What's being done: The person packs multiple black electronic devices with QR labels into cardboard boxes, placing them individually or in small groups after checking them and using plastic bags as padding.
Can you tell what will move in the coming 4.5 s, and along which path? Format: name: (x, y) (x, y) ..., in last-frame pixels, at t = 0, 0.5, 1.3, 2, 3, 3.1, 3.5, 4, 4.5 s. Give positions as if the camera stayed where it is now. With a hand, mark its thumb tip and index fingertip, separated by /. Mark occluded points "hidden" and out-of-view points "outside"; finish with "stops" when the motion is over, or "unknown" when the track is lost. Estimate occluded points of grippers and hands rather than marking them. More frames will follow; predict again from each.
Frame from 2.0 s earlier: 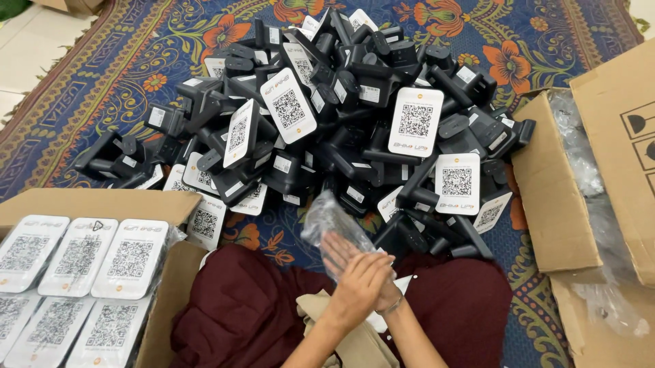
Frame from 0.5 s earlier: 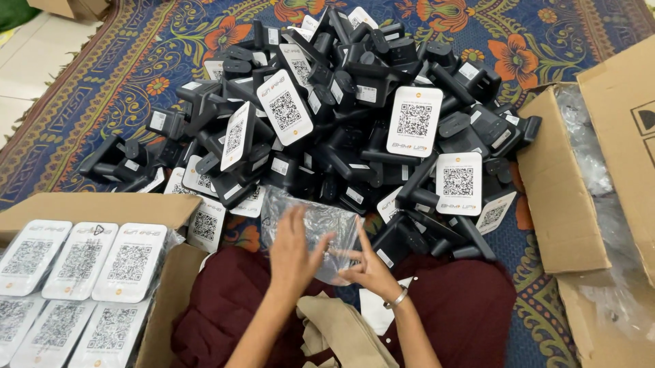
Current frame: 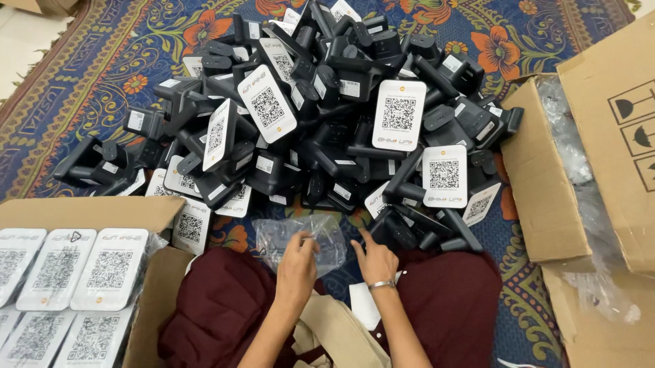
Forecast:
black QR-label device: (389, 231) (373, 247) (350, 230) (301, 245) (316, 255) (320, 253) (337, 247) stops
clear plastic bag: (299, 241) (297, 251) (306, 233) (294, 241) (319, 263) (323, 259) (350, 231) (347, 233) (339, 246)
left hand: (308, 251)/(312, 248) (297, 259)/(301, 247) (290, 250)/(306, 213) (319, 273)/(338, 239) (295, 251)/(288, 228) (296, 247)/(290, 225) (298, 220)/(287, 186) (340, 208)/(334, 190) (343, 217)/(339, 205)
right hand: (352, 241)/(362, 228) (358, 242)/(379, 238) (397, 216)/(375, 202) (330, 253)/(327, 238) (335, 267)/(334, 261) (343, 259)/(344, 254) (376, 228)/(391, 212) (355, 240)/(397, 212) (357, 236)/(349, 223)

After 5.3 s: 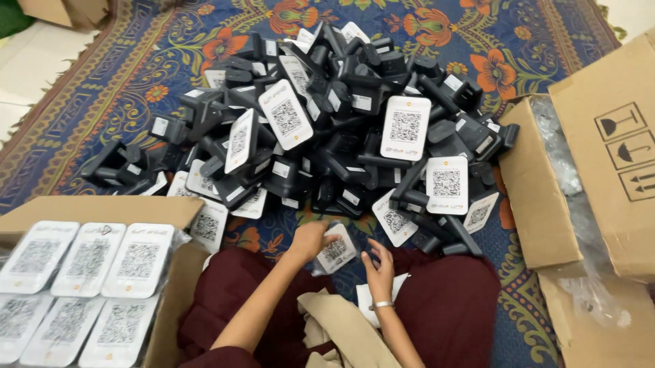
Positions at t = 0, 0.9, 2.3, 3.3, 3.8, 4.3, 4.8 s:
black QR-label device: (335, 248) (10, 207) (6, 256) stops
clear plastic bag: (333, 250) (8, 205) (6, 256) stops
clear plastic bag: (598, 301) hidden hidden (577, 317) (563, 299) (494, 288) (342, 243)
left hand: (339, 238)/(326, 229) outside (54, 239)/(36, 229) (528, 304)/(534, 287) (513, 300)/(516, 284) (473, 285)/(468, 261) (318, 240)/(314, 240)
right hand: (363, 253)/(367, 240) (16, 258)/(18, 197) (167, 309)/(141, 284) (560, 311)/(568, 305) (531, 293)/(532, 282) (480, 294)/(487, 297) (328, 270)/(327, 250)

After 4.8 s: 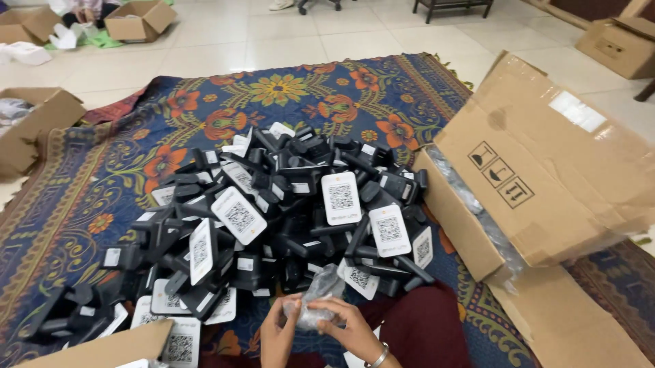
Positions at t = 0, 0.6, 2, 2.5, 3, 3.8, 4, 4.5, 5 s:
clear plastic bag: (320, 296) (300, 320) (294, 307) (263, 291) (283, 295) (292, 327) (293, 330) (294, 334) (275, 332)
left hand: (298, 302)/(295, 304) (270, 300)/(274, 314) (240, 295)/(255, 293) (193, 319)/(207, 309) (216, 307)/(223, 303) (222, 303)/(229, 308) (213, 306)/(222, 310) (214, 310)/(212, 310) (323, 330)/(296, 303)
right hand: (315, 323)/(309, 306) (326, 286)/(321, 268) (327, 299)/(323, 291) (346, 292)/(336, 298) (325, 308)/(321, 291) (355, 306)/(346, 272) (355, 307)/(343, 275) (356, 316)/(344, 287) outside/(317, 291)

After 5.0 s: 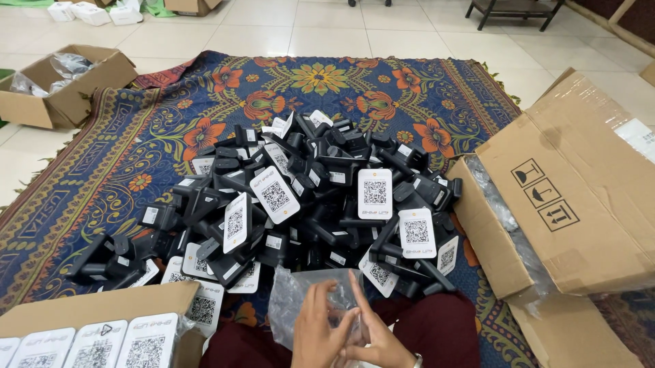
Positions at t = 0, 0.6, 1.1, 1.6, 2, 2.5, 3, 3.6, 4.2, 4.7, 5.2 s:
black QR-label device: (205, 307) (205, 307) (205, 307) (205, 307) (218, 296) (205, 299) (346, 314) (372, 277) (358, 310) (353, 304) (333, 306)
clear plastic bag: (312, 305) (290, 315) (260, 327) (89, 351) (98, 347) (100, 340) (170, 319) (271, 287) (319, 290) (328, 289) (319, 303)
left hand: (359, 310)/(334, 282) (321, 311)/(318, 310) (234, 308)/(234, 310) outside outside outside/(119, 363) (236, 313)/(235, 291) (286, 300)/(282, 273) (312, 305)/(324, 269) (333, 330)/(347, 282) (360, 337)/(379, 295)
right hand: (338, 349)/(355, 273) outside/(317, 285) (317, 338)/(315, 288) (252, 322)/(246, 312) (222, 310)/(224, 311) (214, 299)/(229, 295) (369, 299)/(366, 303) (397, 280)/(387, 276) (385, 286)/(372, 285) (380, 297)/(376, 290) (365, 317)/(363, 299)

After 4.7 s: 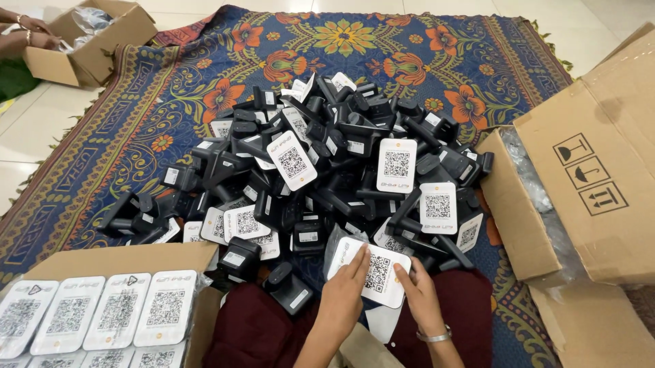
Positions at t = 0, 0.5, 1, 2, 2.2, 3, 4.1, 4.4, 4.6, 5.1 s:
black QR-label device: (370, 272) (350, 272) (343, 282) (345, 302) (345, 302) (343, 300) (331, 263) (229, 273) (161, 308) outside
clear plastic bag: (346, 256) (336, 268) (346, 279) (345, 283) (345, 283) (343, 292) (331, 266) (229, 275) (166, 310) outside
left hand: (348, 295)/(365, 250) (375, 303)/(397, 266) (365, 299)/(383, 260) (319, 260)/(314, 254) (307, 253)/(302, 234) (345, 267)/(340, 258) (312, 248)/(307, 248) (226, 238)/(218, 234) (181, 265)/(166, 252) (155, 360)/(146, 349)
right hand: (398, 267)/(393, 261) (381, 286)/(380, 268) (354, 277)/(359, 264) (383, 264)/(378, 263) (380, 256)/(381, 242) (345, 270)/(339, 267) (354, 267)/(357, 249) (262, 292)/(260, 255) (189, 331)/(186, 301) outside

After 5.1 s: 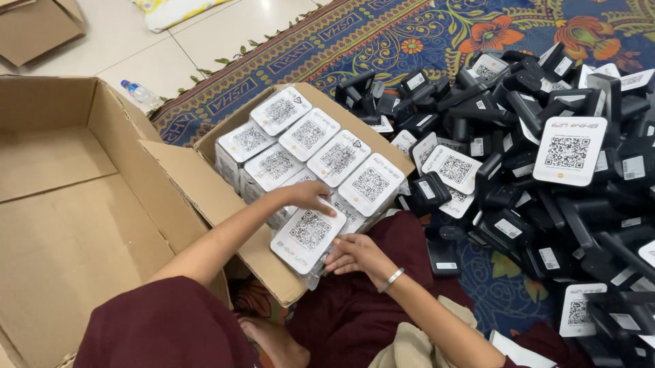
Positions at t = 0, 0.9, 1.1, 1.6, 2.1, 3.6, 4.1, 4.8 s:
bunch of clear plastic bags: hidden hidden hidden hidden outside outside (534, 320) (544, 313)
left hand: (333, 218)/(325, 203) (385, 226)/(390, 195) (474, 217)/(485, 200) outside outside outside (528, 267)/(524, 255) (547, 256)/(543, 257)
right hand: (337, 237)/(332, 248) (373, 260)/(371, 234) (462, 249)/(466, 243) outside outside outside (495, 317)/(495, 330) (626, 336)/(599, 334)

